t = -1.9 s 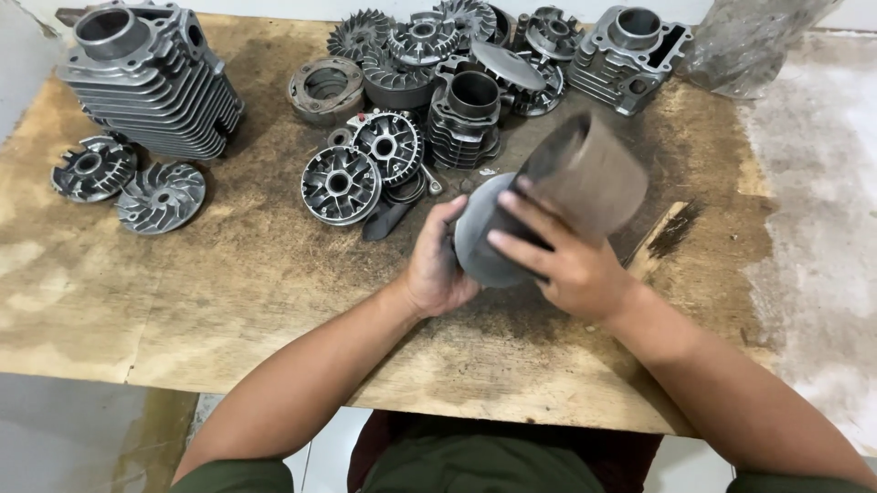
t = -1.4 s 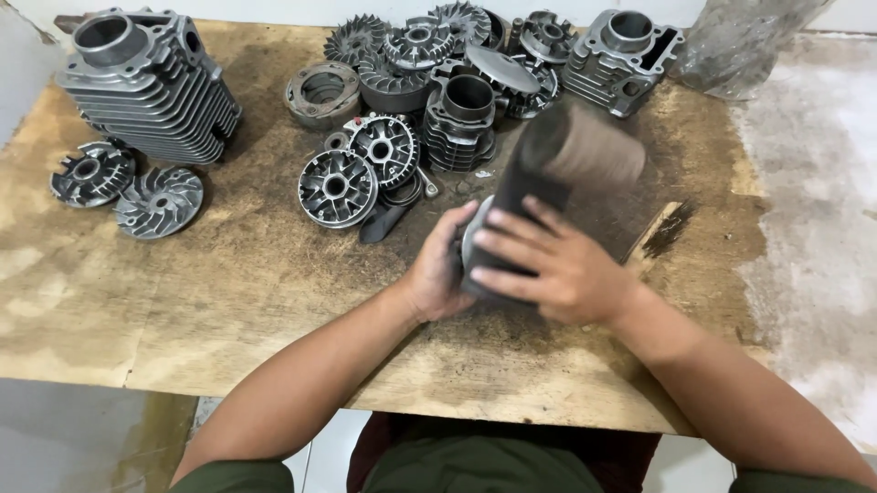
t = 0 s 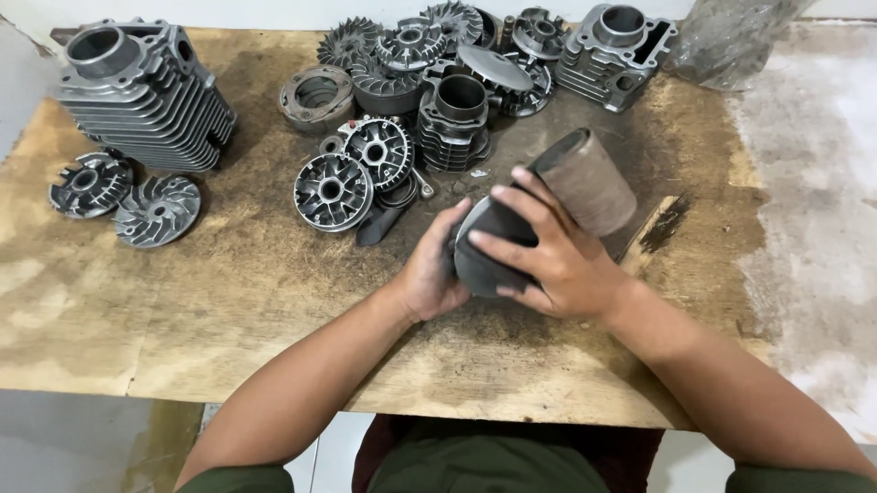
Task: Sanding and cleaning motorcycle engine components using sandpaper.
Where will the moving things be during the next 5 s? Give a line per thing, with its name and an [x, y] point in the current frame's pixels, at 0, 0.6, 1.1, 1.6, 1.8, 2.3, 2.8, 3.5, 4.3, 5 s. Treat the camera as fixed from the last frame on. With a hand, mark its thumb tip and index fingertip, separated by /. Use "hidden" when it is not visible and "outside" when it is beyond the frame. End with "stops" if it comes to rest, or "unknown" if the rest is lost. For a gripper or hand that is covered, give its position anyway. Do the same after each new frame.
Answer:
round grey metal pulley disc: [493, 244] [491, 237] [487, 229] [484, 224] [485, 227] [475, 213] [453, 206] [475, 240] [471, 236] [469, 229]
partly rolled sandpaper strip: [559, 205] [581, 199] [599, 202] [597, 231] [610, 221] [593, 237] [608, 218] [610, 215] [588, 211] [590, 212]
left hand: [459, 196]/[514, 207] [448, 185]/[512, 200] [434, 180]/[497, 190] [425, 179]/[493, 187] [434, 173]/[500, 187] [413, 176]/[478, 180] [387, 163]/[451, 176] [433, 187]/[479, 193] [429, 187]/[484, 198] [424, 187]/[489, 197]
right hand: [488, 290]/[469, 240] [494, 293]/[476, 229] [499, 275]/[493, 198] [484, 303]/[472, 234] [489, 290]/[480, 222] [478, 300]/[464, 243] [498, 276]/[486, 220] [484, 275]/[484, 198] [473, 277]/[469, 197] [471, 276]/[461, 210]

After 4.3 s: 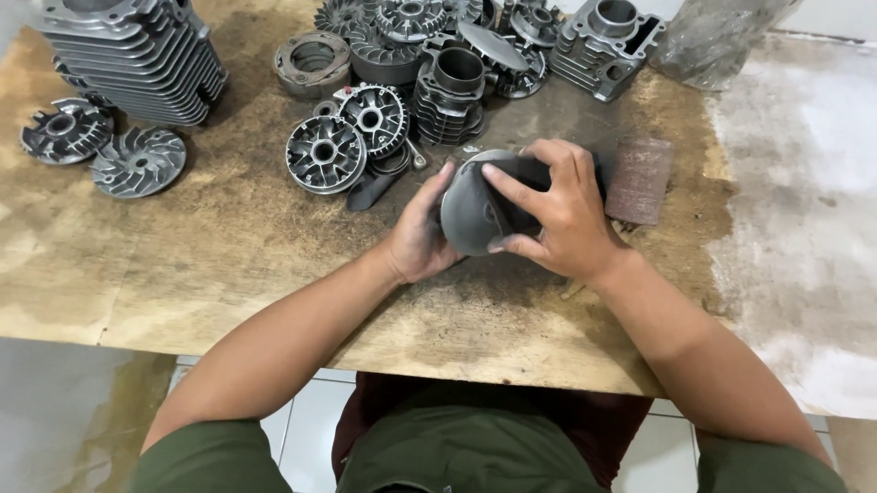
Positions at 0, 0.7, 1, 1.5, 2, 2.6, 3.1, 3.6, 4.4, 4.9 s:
round grey metal pulley disc: [485, 204] [483, 197] [481, 182] [476, 173] [490, 185] [501, 185] [495, 179] [480, 165] [492, 178] [496, 186]
partly rolled sandpaper strip: [603, 183] [604, 185] [589, 207] [584, 221] [612, 200] [625, 199] [618, 200] [609, 209] [613, 209] [626, 202]
left hand: [447, 151]/[500, 166] [440, 152]/[504, 167] [430, 146]/[496, 149] [406, 137]/[475, 140] [440, 150]/[500, 159] [451, 142]/[515, 156] [436, 142]/[501, 152] [410, 136]/[480, 136] [427, 146]/[490, 144] [441, 152]/[504, 156]
right hand: [484, 247]/[484, 166] [480, 246]/[475, 179] [479, 266]/[469, 199] [478, 287]/[463, 231] [493, 251]/[491, 182] [502, 243]/[501, 179] [503, 260]/[491, 196] [489, 260]/[486, 203] [496, 263]/[486, 207] [500, 245]/[503, 175]

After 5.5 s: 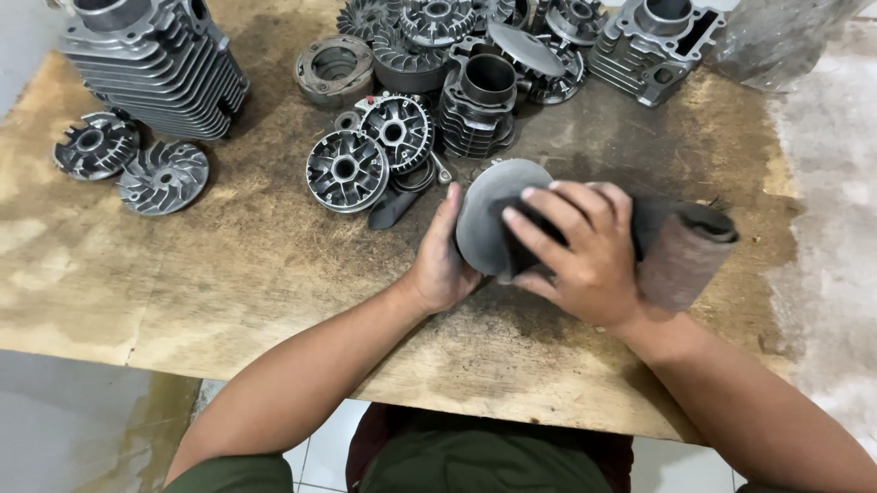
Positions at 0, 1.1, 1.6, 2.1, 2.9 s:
round grey metal pulley disc: [503, 216] [501, 217] [499, 217] [500, 213] [490, 203]
partly rolled sandpaper strip: [644, 244] [667, 229] [668, 237] stops
left hand: [446, 173]/[521, 190] [445, 163]/[502, 171] [435, 165]/[494, 173] [434, 168]/[492, 169] [419, 161]/[475, 161]
right hand: [503, 282]/[503, 216] [527, 254]/[529, 214] [522, 250]/[530, 205] [523, 253]/[527, 202] [518, 251]/[524, 197]

